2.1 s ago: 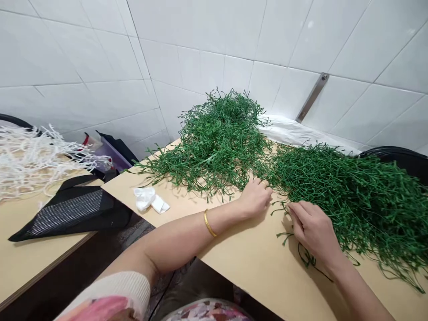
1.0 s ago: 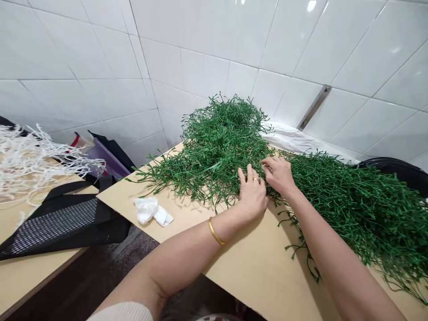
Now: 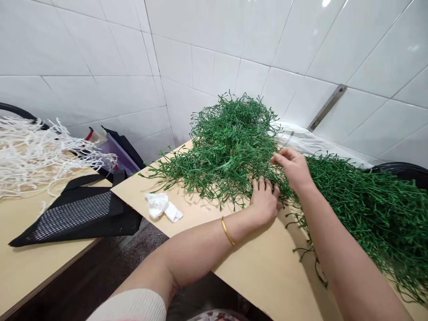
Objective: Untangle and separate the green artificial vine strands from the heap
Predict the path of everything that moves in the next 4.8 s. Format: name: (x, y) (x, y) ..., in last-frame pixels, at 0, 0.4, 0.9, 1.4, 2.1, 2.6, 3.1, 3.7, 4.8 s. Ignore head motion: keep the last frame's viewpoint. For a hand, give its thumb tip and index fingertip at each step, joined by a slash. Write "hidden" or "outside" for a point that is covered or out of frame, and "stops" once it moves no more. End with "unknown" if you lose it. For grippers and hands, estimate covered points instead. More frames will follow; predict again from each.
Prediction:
green vine strand: (274, 161) (306, 194) (326, 213) (320, 204) (296, 206) (299, 210) (305, 212) stops
left hand: (282, 203)/(277, 185) (281, 205)/(275, 185) (302, 221)/(300, 230) (317, 205)/(312, 203) (298, 196)/(302, 202) (300, 197)/(304, 205) (307, 209)/(308, 207) (308, 210)/(308, 210) (307, 213)/(305, 208)
right hand: (273, 155)/(276, 159) (306, 189)/(309, 193) (329, 210)/(325, 211) (334, 221)/(325, 208) (334, 218)/(326, 210) (310, 221)/(309, 213) (314, 219)/(309, 217) (312, 220)/(307, 216) (310, 224)/(303, 206)

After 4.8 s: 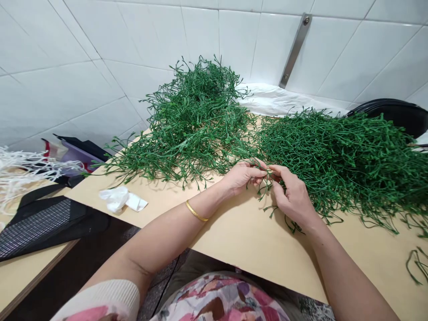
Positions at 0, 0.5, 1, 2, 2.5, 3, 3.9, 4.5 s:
green vine strand: (266, 173) (266, 176) (267, 176) (257, 171) (266, 172) (262, 174) (272, 178) (273, 175)
left hand: (269, 174)/(268, 170) (268, 171)/(267, 174) (271, 172)/(271, 179) (264, 164)/(260, 164) (270, 169)/(271, 173) (267, 165)/(268, 172) (276, 171)/(266, 179) (271, 165)/(265, 172)
right hand: (275, 183)/(267, 168) (269, 183)/(265, 170) (274, 177)/(270, 176) (295, 167)/(302, 154) (273, 172)/(271, 160) (268, 177)/(266, 171) (277, 179)/(277, 195) (310, 156)/(311, 175)

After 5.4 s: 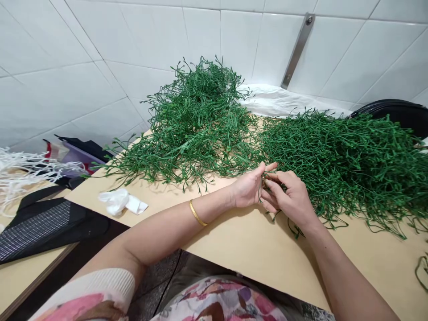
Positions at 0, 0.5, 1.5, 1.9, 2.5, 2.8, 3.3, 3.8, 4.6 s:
green vine strand: (263, 181) (272, 175) (271, 175) (272, 175) (272, 172) (271, 174) (259, 183) (268, 174) (271, 174)
left hand: (266, 163)/(278, 166) (271, 169)/(270, 173) (271, 164)/(272, 173) (274, 176)/(271, 174) (265, 162)/(273, 161) (263, 163)/(270, 160) (260, 160)/(260, 164) (260, 161)/(266, 162) (265, 165)/(273, 166)
right hand: (270, 181)/(265, 182) (279, 177)/(275, 184) (279, 176)/(271, 182) (279, 176)/(273, 175) (282, 176)/(276, 178) (275, 176)/(275, 180) (267, 188)/(273, 199) (278, 178)/(274, 181) (272, 178)/(266, 179)

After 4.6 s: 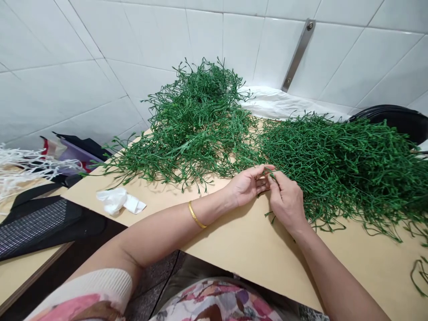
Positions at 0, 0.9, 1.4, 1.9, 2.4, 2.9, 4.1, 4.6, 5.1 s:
green vine strand: (270, 176) (275, 179) (268, 175) (288, 177) (275, 180) (270, 181) (270, 182) (269, 184) (268, 177)
left hand: (265, 166)/(273, 168) (266, 165)/(274, 171) (267, 166)/(281, 165) (280, 178)/(283, 186) (272, 177)/(266, 181) (268, 175)/(265, 182) (268, 184)/(265, 188) (267, 183)/(263, 189) (268, 172)/(264, 178)
right hand: (271, 179)/(265, 181) (295, 179)/(288, 181) (273, 180)/(271, 181) (293, 171)/(292, 171) (279, 177)/(279, 182) (270, 185)/(270, 183) (270, 185)/(272, 183) (269, 188)/(266, 184) (270, 182)/(269, 180)

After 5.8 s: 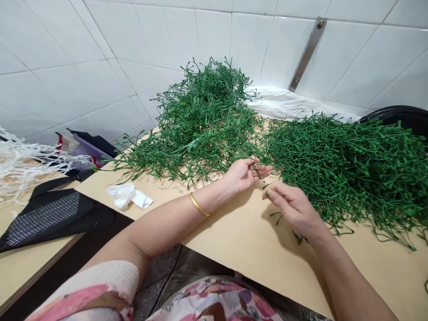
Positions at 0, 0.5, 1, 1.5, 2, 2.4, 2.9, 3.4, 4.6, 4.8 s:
green vine strand: (259, 175) (267, 179) (274, 174) (271, 178) (269, 182) (269, 185) hidden hidden hidden hidden
left hand: (257, 164)/(258, 161) (269, 179)/(273, 172) (268, 163)/(268, 166) (270, 162)/(277, 165) (263, 163)/(267, 165) (266, 164)/(268, 167) (274, 175)/(280, 176) (272, 176)/(276, 178) (278, 174)/(278, 180) (274, 164)/(270, 177)
right hand: (271, 191)/(271, 202) (262, 186)/(261, 180) (281, 175)/(283, 181) (276, 179)/(275, 187) (272, 180)/(275, 189) (265, 184)/(269, 194) (317, 171)/(322, 160) (287, 174)/(283, 167) (291, 168)/(286, 171) (287, 171)/(282, 173)

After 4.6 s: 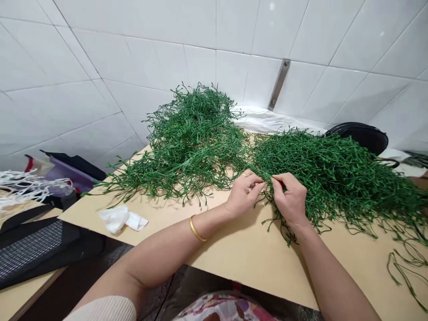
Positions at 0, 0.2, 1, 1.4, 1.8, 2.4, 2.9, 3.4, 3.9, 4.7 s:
left hand: (265, 185)/(266, 190) (261, 176)/(259, 188) (257, 170)/(251, 179) (263, 178)/(258, 182) (260, 175)/(256, 176) (259, 172)/(255, 176) (265, 185)/(264, 189) (261, 180)/(260, 172) (265, 183)/(264, 173) (264, 182)/(262, 169)
right hand: (275, 179)/(271, 182) (272, 182)/(269, 183) (270, 186)/(269, 178) (269, 189)/(263, 181) (274, 187)/(266, 180) (276, 182)/(276, 185) (275, 183)/(270, 188) (262, 192)/(260, 187) (268, 190)/(267, 192) (272, 187)/(270, 189)

